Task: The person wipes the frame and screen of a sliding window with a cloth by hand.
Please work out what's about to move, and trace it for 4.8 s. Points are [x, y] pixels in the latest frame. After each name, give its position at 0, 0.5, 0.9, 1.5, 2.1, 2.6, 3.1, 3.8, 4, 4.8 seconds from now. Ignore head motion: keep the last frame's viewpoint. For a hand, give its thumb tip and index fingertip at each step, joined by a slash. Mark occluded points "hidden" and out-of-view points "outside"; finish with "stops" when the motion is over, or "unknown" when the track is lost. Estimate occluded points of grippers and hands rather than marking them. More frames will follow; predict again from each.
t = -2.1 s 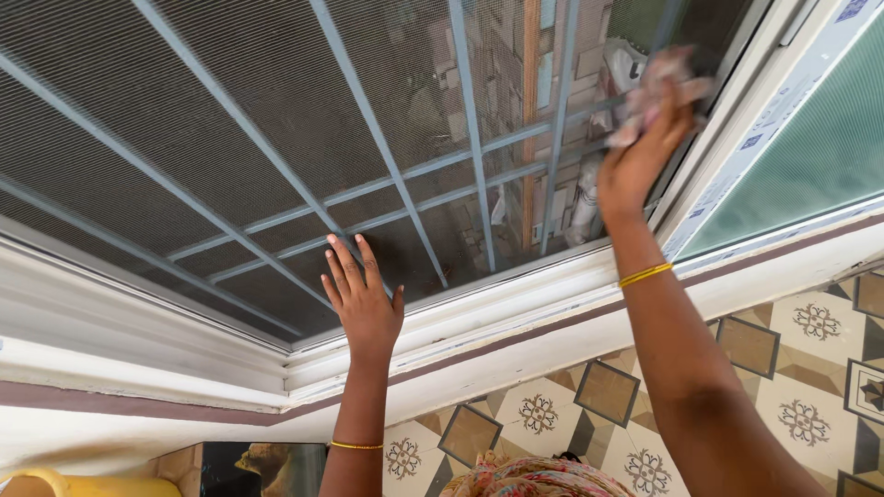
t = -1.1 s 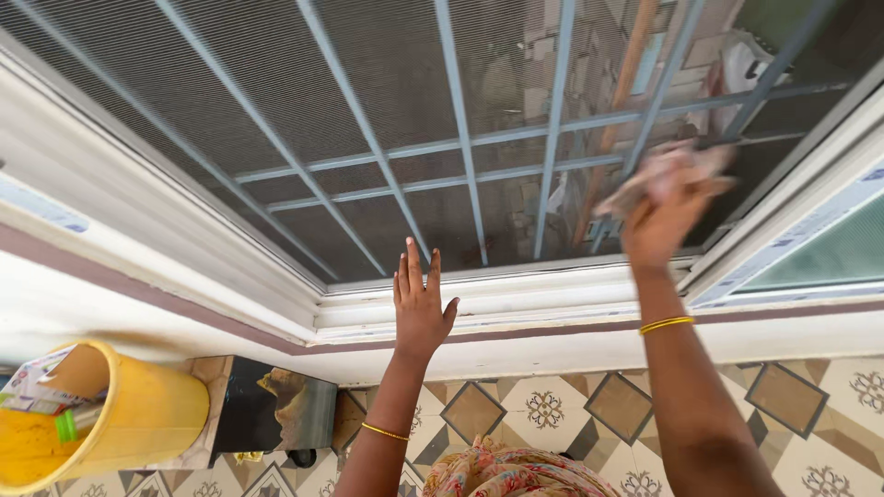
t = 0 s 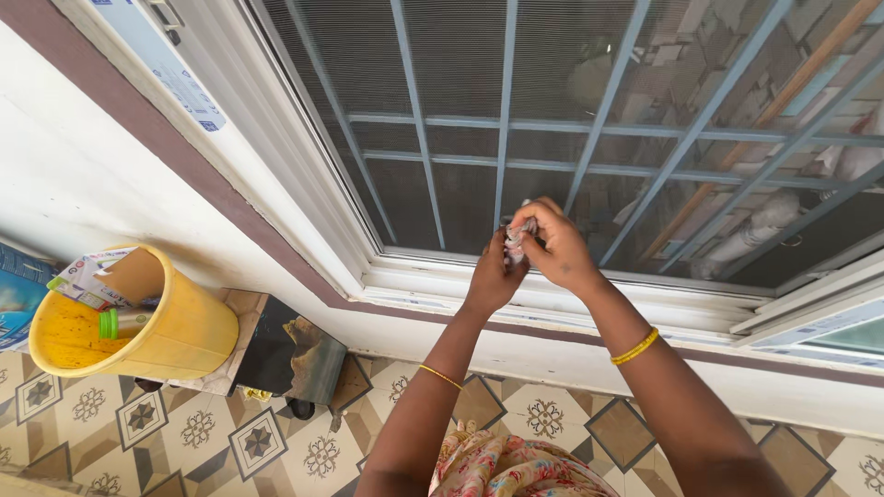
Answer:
pink and white striped cloth: [518, 240] [641, 162] [528, 219] [446, 228] [687, 201] [672, 291] [772, 177] [846, 186] [801, 242] [690, 144]
left hand: [527, 264]/[509, 228] [476, 234]/[468, 216] [438, 259]/[437, 245] [414, 278]/[415, 270] [464, 278]/[467, 271] [513, 298]/[516, 291] [553, 299]/[557, 288] [538, 266]/[519, 230] [553, 284]/[544, 253] [658, 172]/[697, 146]
right hand: [528, 237]/[524, 222] [659, 164]/[654, 146] [509, 220]/[489, 204] [440, 239]/[421, 230] [674, 208]/[695, 186] [665, 298]/[695, 280] [741, 200]/[797, 174] [783, 210]/[860, 185] [774, 255]/[822, 244] [795, 127]/[837, 98]

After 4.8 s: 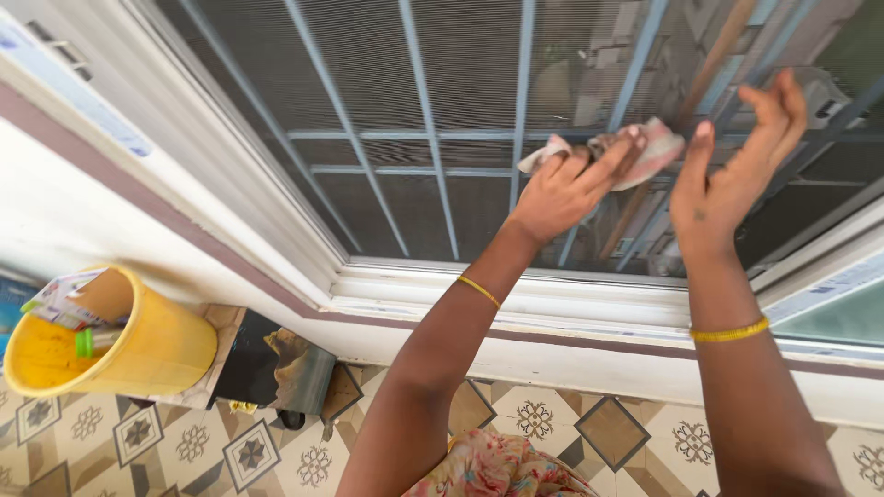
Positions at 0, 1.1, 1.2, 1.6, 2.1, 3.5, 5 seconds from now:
pink and white striped cloth: [615, 153] [395, 175] [387, 169] [377, 266] [405, 277] [422, 290] [580, 201]
left hand: [588, 181]/[620, 155] [394, 197]/[378, 169] [374, 188]/[357, 166] [378, 277]/[368, 267] [415, 285]/[407, 284] [391, 265]/[389, 271] [459, 321]/[462, 270]
right hand: [699, 135]/[736, 105] [613, 131]/[656, 81] [548, 138]/[562, 85] [525, 151]/[530, 105] [545, 155]/[553, 110] [544, 153]/[550, 118] [554, 223]/[571, 192]

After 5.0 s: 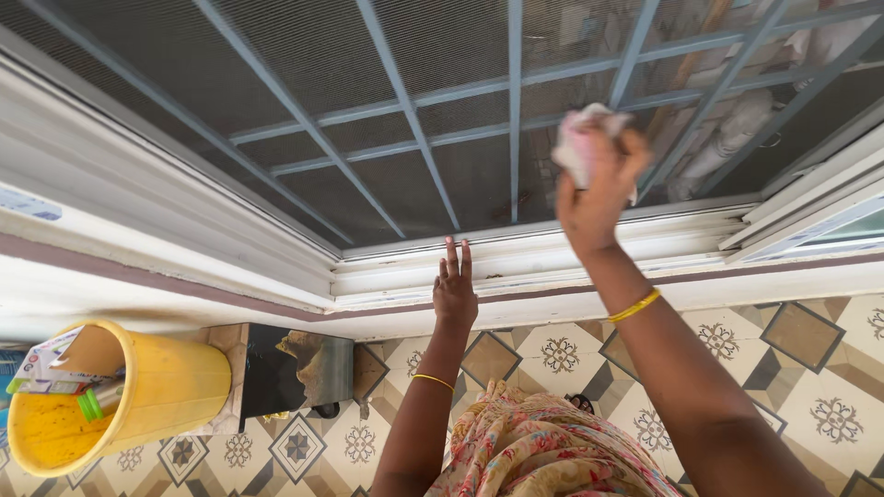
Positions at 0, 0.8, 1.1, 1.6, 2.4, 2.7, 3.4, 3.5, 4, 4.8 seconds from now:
pink and white striped cloth: [590, 144] [600, 232] [679, 142] [705, 144] [881, 49] [719, 201] [693, 208] [671, 222] [523, 257] [460, 270]
left hand: [471, 293]/[463, 240] [473, 305]/[462, 242] [476, 306]/[459, 243] [545, 276]/[539, 218] [507, 287]/[502, 233] [502, 293]/[505, 236] [500, 297]/[506, 241] [500, 298]/[507, 241] [513, 271]/[511, 255] [458, 285]/[447, 260]
right hand: [562, 175]/[578, 136] [560, 250]/[590, 219] [674, 161]/[690, 124] [728, 121]/[743, 122] [808, 42]/outside [680, 189]/[721, 184] [661, 224]/[691, 206] [629, 235]/[653, 224] [577, 247]/[574, 236] [592, 255]/[585, 249]

